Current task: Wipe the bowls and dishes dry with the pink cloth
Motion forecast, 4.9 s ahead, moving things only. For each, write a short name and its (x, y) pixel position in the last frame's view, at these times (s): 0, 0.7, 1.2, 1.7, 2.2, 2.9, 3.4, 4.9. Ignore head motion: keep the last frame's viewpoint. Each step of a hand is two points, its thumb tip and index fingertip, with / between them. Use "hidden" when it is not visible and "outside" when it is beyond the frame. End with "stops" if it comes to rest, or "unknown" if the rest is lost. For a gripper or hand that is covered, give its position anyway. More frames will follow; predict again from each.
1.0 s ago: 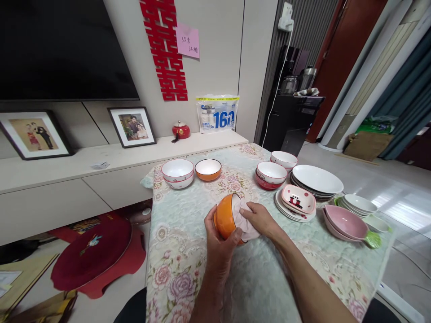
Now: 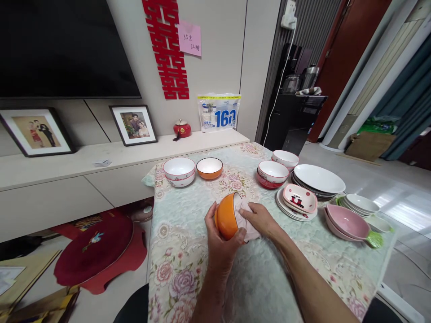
orange bowl with white inside: (230, 217) (237, 222) (238, 220) (241, 226) (236, 217) (227, 215) (230, 217) (223, 214)
pink cloth: (245, 220) (243, 211) (244, 215) (248, 210) (245, 216) (240, 220) (247, 221) (233, 230)
left hand: (243, 225)/(217, 204) (240, 223)/(225, 205) (232, 219)/(222, 209) (242, 225)/(231, 206) (237, 222)/(222, 204) (225, 215)/(215, 206) (226, 215)/(216, 206) (209, 210)/(212, 204)
right hand: (241, 209)/(246, 216) (246, 201)/(244, 201) (246, 204)/(246, 204) (246, 203)/(243, 199) (246, 204)/(246, 203) (245, 203)/(245, 212) (245, 203)/(242, 201) (236, 235)/(227, 233)

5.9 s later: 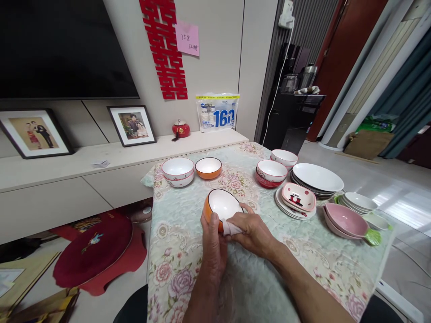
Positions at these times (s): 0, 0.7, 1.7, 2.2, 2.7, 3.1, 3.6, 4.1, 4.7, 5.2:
orange bowl with white inside: (224, 211) (226, 210) (230, 207) (227, 211) (228, 209) (227, 211) (228, 209) (229, 209) (245, 221) (239, 215)
pink cloth: (231, 228) (234, 227) (239, 222) (235, 228) (234, 226) (232, 230) (233, 227) (229, 229) (246, 238) (248, 235)
left hand: (215, 210)/(212, 201) (215, 210)/(215, 202) (230, 214)/(221, 203) (216, 209)/(220, 205) (226, 214)/(219, 205) (214, 209)/(221, 203) (224, 213)/(219, 203) (222, 212)/(222, 206) (241, 221)/(237, 208) (239, 221)/(228, 206)
right hand: (225, 236)/(227, 233) (226, 237)/(231, 233) (225, 229)/(233, 234) (231, 239)/(233, 234) (222, 235)/(230, 236) (227, 239)/(230, 235) (224, 237)/(229, 234) (226, 238)/(227, 235) (239, 219)/(234, 226) (237, 228)/(232, 229)

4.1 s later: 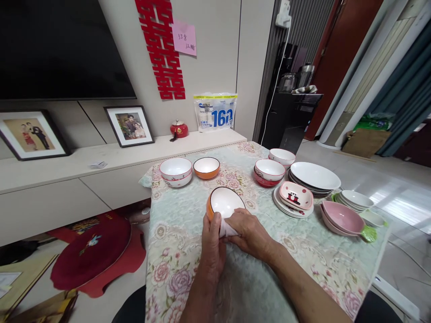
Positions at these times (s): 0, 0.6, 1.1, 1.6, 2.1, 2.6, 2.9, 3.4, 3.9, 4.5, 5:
orange bowl with white inside: (226, 209) (243, 220) (237, 215) (236, 215) (236, 215) (241, 225) (239, 218) (239, 224) (230, 218) (238, 223) (230, 217)
pink cloth: (227, 229) (244, 237) (245, 234) (241, 219) (249, 219) (252, 212) (250, 217) (254, 214) (244, 220) (254, 213) (246, 223)
left hand: (219, 212)/(220, 206) (239, 220)/(234, 207) (236, 220)/(226, 205) (240, 222)/(228, 208) (233, 217)/(228, 210) (246, 228)/(235, 211) (242, 226)/(229, 208) (249, 233)/(232, 208) (237, 224)/(220, 208) (249, 231)/(230, 207) (239, 226)/(218, 204)
right hand: (224, 237)/(225, 235) (236, 219)/(232, 226) (234, 227)/(229, 229) (242, 221)/(236, 222) (252, 203)/(252, 195) (253, 212)/(240, 196) (247, 203)/(245, 199) (260, 217)/(245, 200) (242, 205)/(241, 202) (259, 216)/(246, 199) (240, 207)/(239, 206)

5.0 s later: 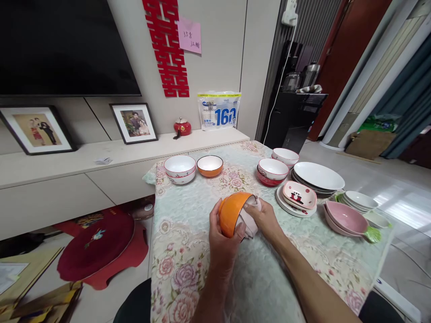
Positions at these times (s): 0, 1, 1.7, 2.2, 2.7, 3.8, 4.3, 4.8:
orange bowl with white inside: (234, 214) (231, 213) (218, 210) (220, 210) (223, 206) (249, 153) (253, 152) (256, 151)
left hand: (243, 222)/(222, 201) (232, 217)/(215, 201) (205, 210)/(208, 202) (213, 210)/(211, 201) (212, 207)/(215, 197) (231, 209)/(227, 207) stops
right hand: (244, 204)/(243, 203) (240, 207)/(242, 210) (244, 209)/(245, 201) (248, 204)/(245, 197) (231, 221)/(227, 226) (241, 162)/(244, 157) unknown

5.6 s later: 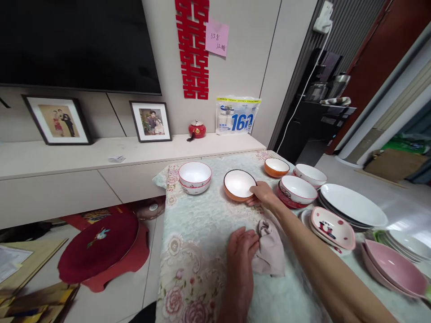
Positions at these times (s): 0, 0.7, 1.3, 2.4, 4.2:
orange bowl with white inside: (240, 186) (248, 230) (257, 235) (273, 245) (255, 236)
pink cloth: (269, 249) (269, 249) (293, 243) (277, 265) (262, 264)
left hand: (250, 233)/(245, 229) (242, 231)/(231, 217) (254, 235)/(236, 216) (269, 248)/(250, 221) (249, 236)/(237, 218)
right hand: (245, 189)/(245, 190) (276, 232)/(268, 223) (289, 228)/(289, 216) (266, 256)/(255, 247) (262, 260)/(252, 260)

